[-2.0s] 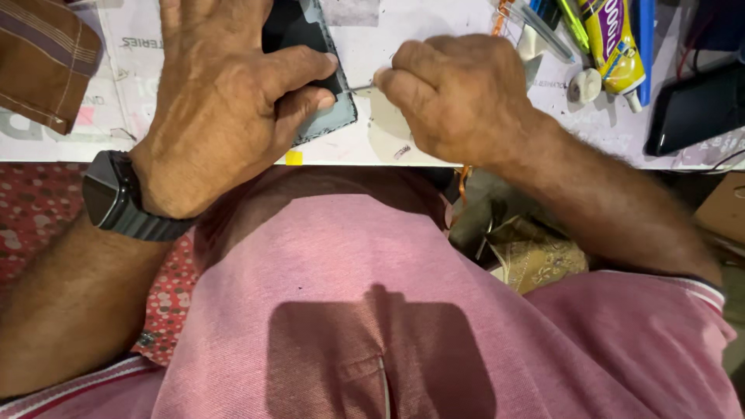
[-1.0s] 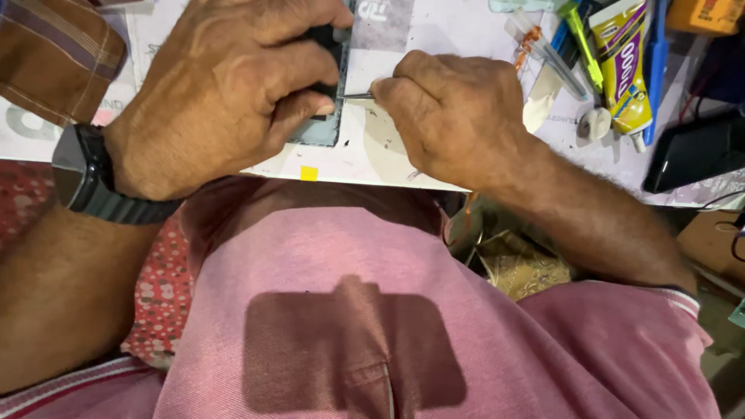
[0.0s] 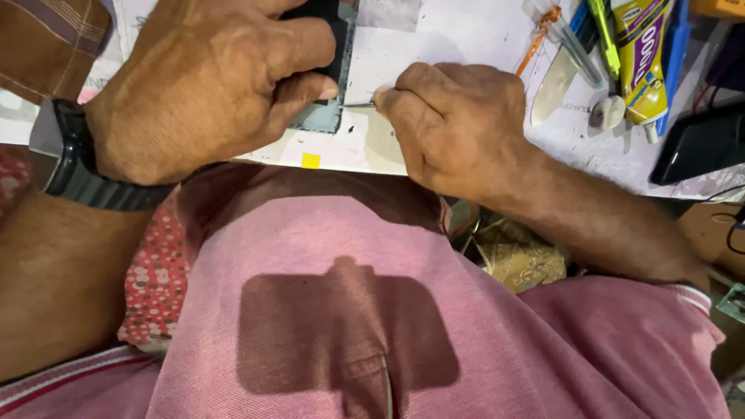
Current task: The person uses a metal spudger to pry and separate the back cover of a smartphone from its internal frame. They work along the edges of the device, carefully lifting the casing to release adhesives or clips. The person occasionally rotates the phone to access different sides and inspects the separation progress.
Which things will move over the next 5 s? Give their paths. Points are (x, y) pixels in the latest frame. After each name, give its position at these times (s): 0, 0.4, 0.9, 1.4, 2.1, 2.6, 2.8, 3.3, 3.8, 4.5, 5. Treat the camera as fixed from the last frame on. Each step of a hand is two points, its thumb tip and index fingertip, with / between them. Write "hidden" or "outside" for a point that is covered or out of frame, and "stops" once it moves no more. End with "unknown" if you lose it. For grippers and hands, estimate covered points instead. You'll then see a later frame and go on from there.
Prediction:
smartphone back cover: (312, 29) (313, 30) (314, 31) (309, 25) (312, 25) (310, 23) (307, 22) (308, 23) (302, 23) stops
metal tweezers (pry tool): (389, 104) (388, 107) (388, 116) (386, 96) (391, 114) (386, 111) (395, 96) (384, 109) (406, 108) (402, 101) (405, 99)
left hand: (335, 95)/(304, 77) (335, 93)/(299, 77) (339, 83)/(305, 69) (335, 88)/(303, 69) (340, 84)/(307, 66) (337, 76)/(307, 62) (335, 82)/(310, 62) (334, 82)/(306, 65) (329, 80)/(316, 59) (306, 87)/(316, 59) (305, 87)/(318, 61)
right hand: (392, 107)/(389, 102) (394, 113)/(390, 105) (390, 114)/(388, 112) (401, 109)/(395, 96) (389, 112)/(395, 112) (389, 116)/(389, 113) (394, 106)/(397, 107) (388, 115)/(382, 107) (400, 108)/(408, 110) (406, 106)/(403, 107) (413, 109)/(410, 106)

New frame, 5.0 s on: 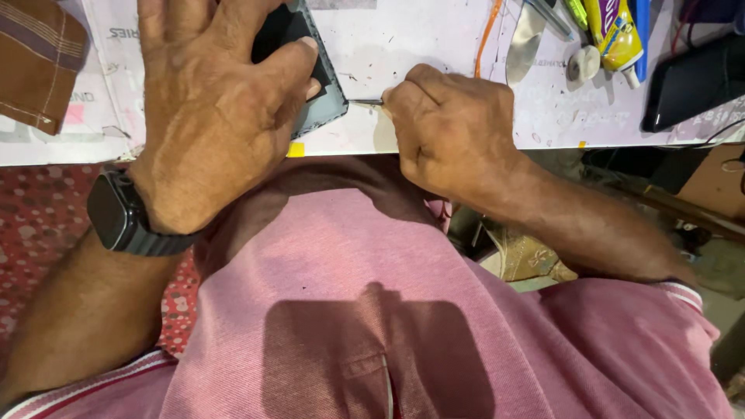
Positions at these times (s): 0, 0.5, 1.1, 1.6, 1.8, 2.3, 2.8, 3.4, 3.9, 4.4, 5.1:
smartphone back cover: (277, 37) (280, 42) (280, 41) (280, 40) (280, 49) (283, 53) (282, 54) (285, 50) (286, 50) (282, 50) (273, 52)
metal tweezers (pry tool): (393, 102) (393, 103) (392, 95) (394, 98) (388, 85) (397, 88) (391, 87) (397, 92) (397, 91) (437, 46) (452, 49)
left hand: (291, 102)/(301, 76) (295, 105)/(304, 75) (296, 104)/(304, 78) (298, 102)/(307, 74) (300, 106)/(310, 73) (308, 103)/(313, 72) (306, 104)/(313, 73) (306, 108)/(315, 69) (306, 109)/(317, 70) (311, 104)/(312, 76) (300, 92)/(289, 82)
right hand: (403, 111)/(399, 109) (396, 106)/(395, 106) (396, 101)/(391, 96) (397, 103)/(394, 99) (392, 96)/(394, 93) (396, 94)/(396, 93) (395, 87)/(389, 82) (399, 94)/(395, 89) (401, 97)/(399, 90) (425, 63)/(434, 59) (343, 192)/(340, 110)

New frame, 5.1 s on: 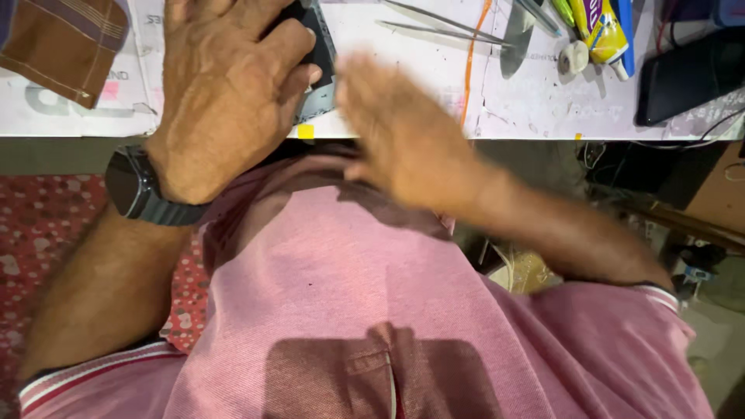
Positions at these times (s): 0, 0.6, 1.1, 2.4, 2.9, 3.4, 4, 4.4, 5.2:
smartphone back cover: (282, 33) (298, 31) (296, 25) (304, 82) (306, 81) (305, 76) (305, 71) (302, 65) (300, 74)
metal tweezers (pry tool): (445, 28) (445, 28) (445, 28) (397, 63) (407, 53) (397, 76) (401, 60) (409, 39) (448, 34)
left hand: (307, 73)/(296, 63) (277, 58)/(304, 49) (302, 76)/(313, 55) (331, 95)/(324, 35) (335, 99)/(328, 38) (334, 97)/(324, 33) (331, 88)/(323, 26) stops
right hand: (347, 176)/(345, 95) (315, 221)/(304, 175) (353, 183)/(348, 132) (402, 81)/(392, 62) (402, 77)/(404, 68) (397, 85)/(394, 72) (409, 68)/(404, 57) (404, 70)/(400, 55) (423, 71)/(429, 28)

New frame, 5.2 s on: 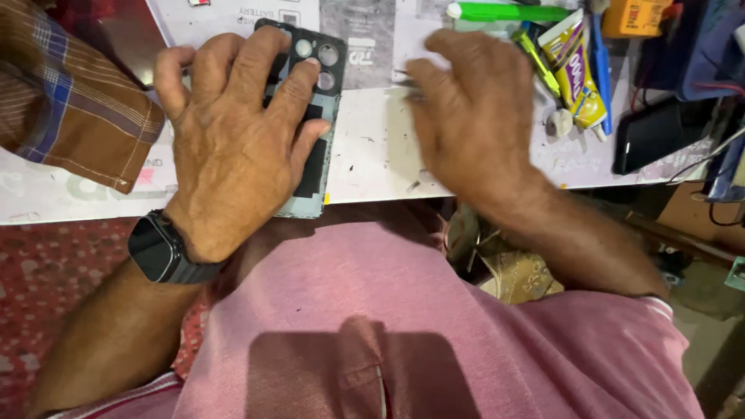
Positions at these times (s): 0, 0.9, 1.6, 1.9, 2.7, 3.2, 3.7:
smartphone back cover: (291, 116) (289, 115) (300, 110) (303, 114) (303, 115) (291, 111) (276, 108)
metal tweezers (pry tool): (425, 79) (447, 89) (447, 89) (447, 89) (447, 89) (433, 96) (398, 54)
left hand: (318, 126)/(307, 72) (277, 100)/(301, 64) (273, 103)/(306, 63) (275, 106)/(309, 64) (270, 107)/(311, 66) (270, 100)/(305, 68) (261, 90)/(286, 56)
right hand: (404, 110)/(408, 74) (340, 127)/(334, 109) (332, 163)/(332, 145) (339, 157)/(327, 135) (344, 169)/(329, 150) (335, 217)/(315, 190) (375, 141)/(378, 93)

